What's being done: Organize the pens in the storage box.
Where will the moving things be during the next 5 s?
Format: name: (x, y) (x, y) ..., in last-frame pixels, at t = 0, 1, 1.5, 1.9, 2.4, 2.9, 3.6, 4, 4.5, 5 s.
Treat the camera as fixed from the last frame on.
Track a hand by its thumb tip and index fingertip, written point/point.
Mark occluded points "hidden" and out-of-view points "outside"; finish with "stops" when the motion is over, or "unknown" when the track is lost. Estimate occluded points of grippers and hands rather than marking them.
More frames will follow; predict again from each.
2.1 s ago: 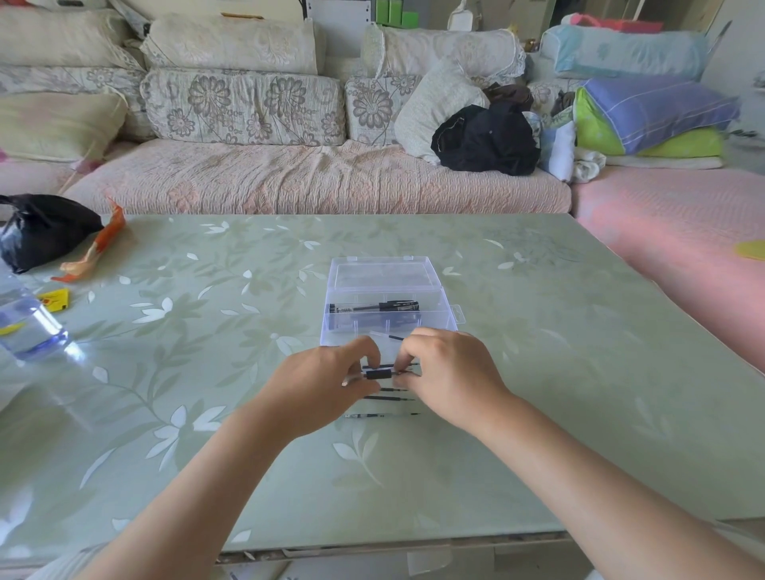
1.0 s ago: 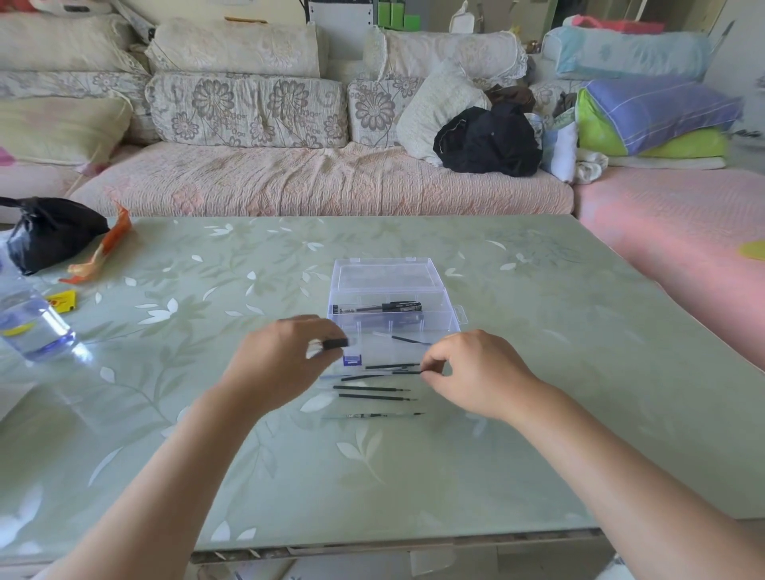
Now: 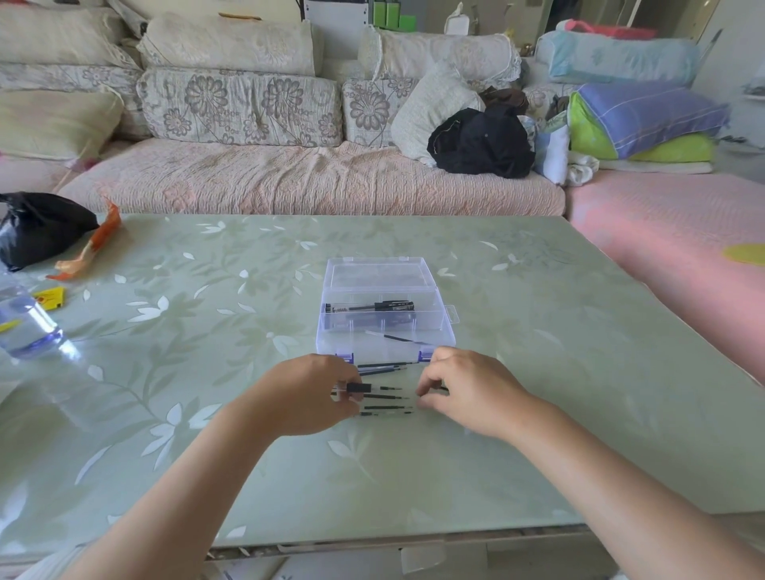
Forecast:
clear gel pen with black grip: (351, 387) (340, 353) (330, 347) (322, 354) (323, 358) (325, 361) (355, 370) (363, 370) (364, 376) (363, 377)
black pen refill: (403, 340) (385, 339) (365, 310) (381, 345) (385, 358) (384, 364) (403, 368) (396, 368) hidden hidden
left hand: (359, 399)/(357, 391) (349, 357)/(347, 352) (342, 348)/(342, 353) (332, 352)/(353, 354) (329, 359)/(352, 362) (333, 364)/(359, 359) (357, 373)/(378, 369) (363, 376)/(384, 373) (370, 378)/(396, 373) (369, 381)/(389, 378)
right hand: (417, 396)/(419, 394) (417, 333)/(406, 340) (393, 315)/(389, 317) (408, 336)/(392, 339) (407, 350)/(394, 351) (406, 356)/(392, 358) (402, 372)/(399, 371) (400, 371)/(404, 372) (434, 382)/(415, 372) (418, 384)/(405, 380)

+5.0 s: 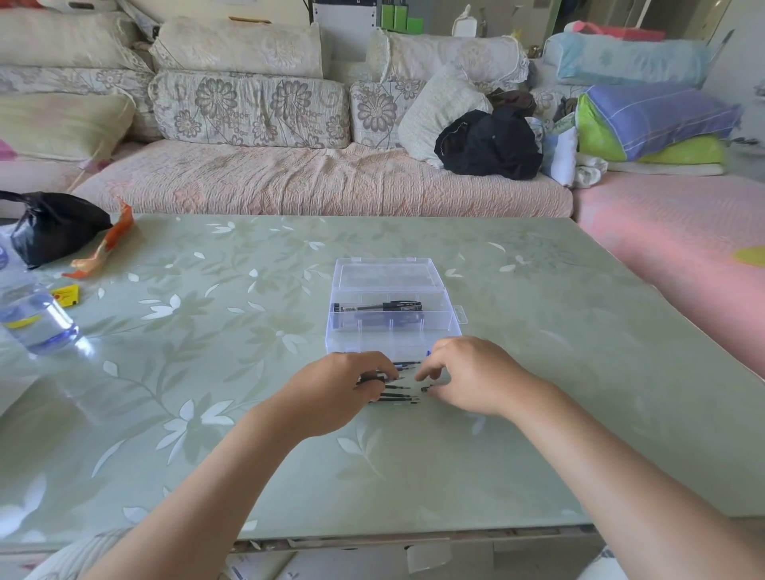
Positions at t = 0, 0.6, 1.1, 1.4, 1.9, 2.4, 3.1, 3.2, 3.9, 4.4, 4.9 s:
pen cap with black clip: (442, 388) (442, 388) (442, 388) (442, 388) (442, 388) (442, 388) (442, 388) (442, 388) (442, 388) (442, 388) (429, 376)
left hand: (377, 380)/(397, 377) (378, 377)/(398, 374) (381, 381)/(386, 386) (378, 380)/(380, 388) (382, 381)/(383, 384) (381, 379)/(384, 382) (382, 381)/(385, 379) (382, 381)/(385, 380) (384, 374)/(385, 375) (377, 376)/(386, 379) (382, 373)/(391, 374)
right hand: (426, 383)/(413, 379) (411, 374)/(407, 371) (401, 380)/(396, 377) (391, 375)/(395, 381) (386, 382)/(393, 371) (395, 381)/(402, 376) (390, 382)/(404, 378) (389, 376)/(405, 382) (431, 345)/(417, 348) (443, 380)/(440, 379) (418, 379)/(417, 374)

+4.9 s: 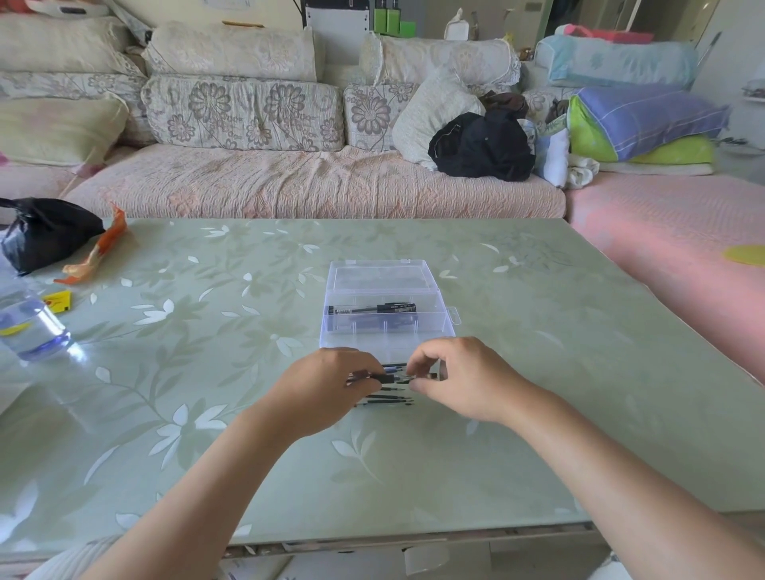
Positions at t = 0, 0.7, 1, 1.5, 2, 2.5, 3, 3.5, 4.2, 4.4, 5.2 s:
clear gel pen with black grip: (367, 377) (378, 380) (387, 368) (383, 297) (377, 303) (367, 304) stops
pen cap with black clip: (423, 377) (396, 380) (418, 368) (406, 299) (404, 301) stops
bunch of black pen refills: (386, 397) (386, 397) (386, 397) (386, 397) (386, 397) (386, 397) (374, 389) (373, 388) (372, 398) (375, 400) (376, 328)
left hand: (376, 375)/(385, 376) (373, 375)/(373, 384) (386, 364)/(391, 366) (337, 322)/(338, 299) (353, 337)/(353, 322) (347, 334)/(348, 317) (343, 395)/(356, 359) (343, 393)/(361, 354) (359, 397)/(357, 387) (359, 394)/(356, 384) (361, 330)/(367, 328)
right hand: (412, 380)/(411, 375) (398, 378)/(408, 395) (403, 370)/(395, 370) (410, 300)/(403, 297) (393, 296)/(390, 293) (397, 298)/(378, 296) (372, 401)/(361, 364) (375, 392)/(373, 372) (383, 388)/(382, 380) (386, 386)/(383, 380) (391, 326)/(384, 326)

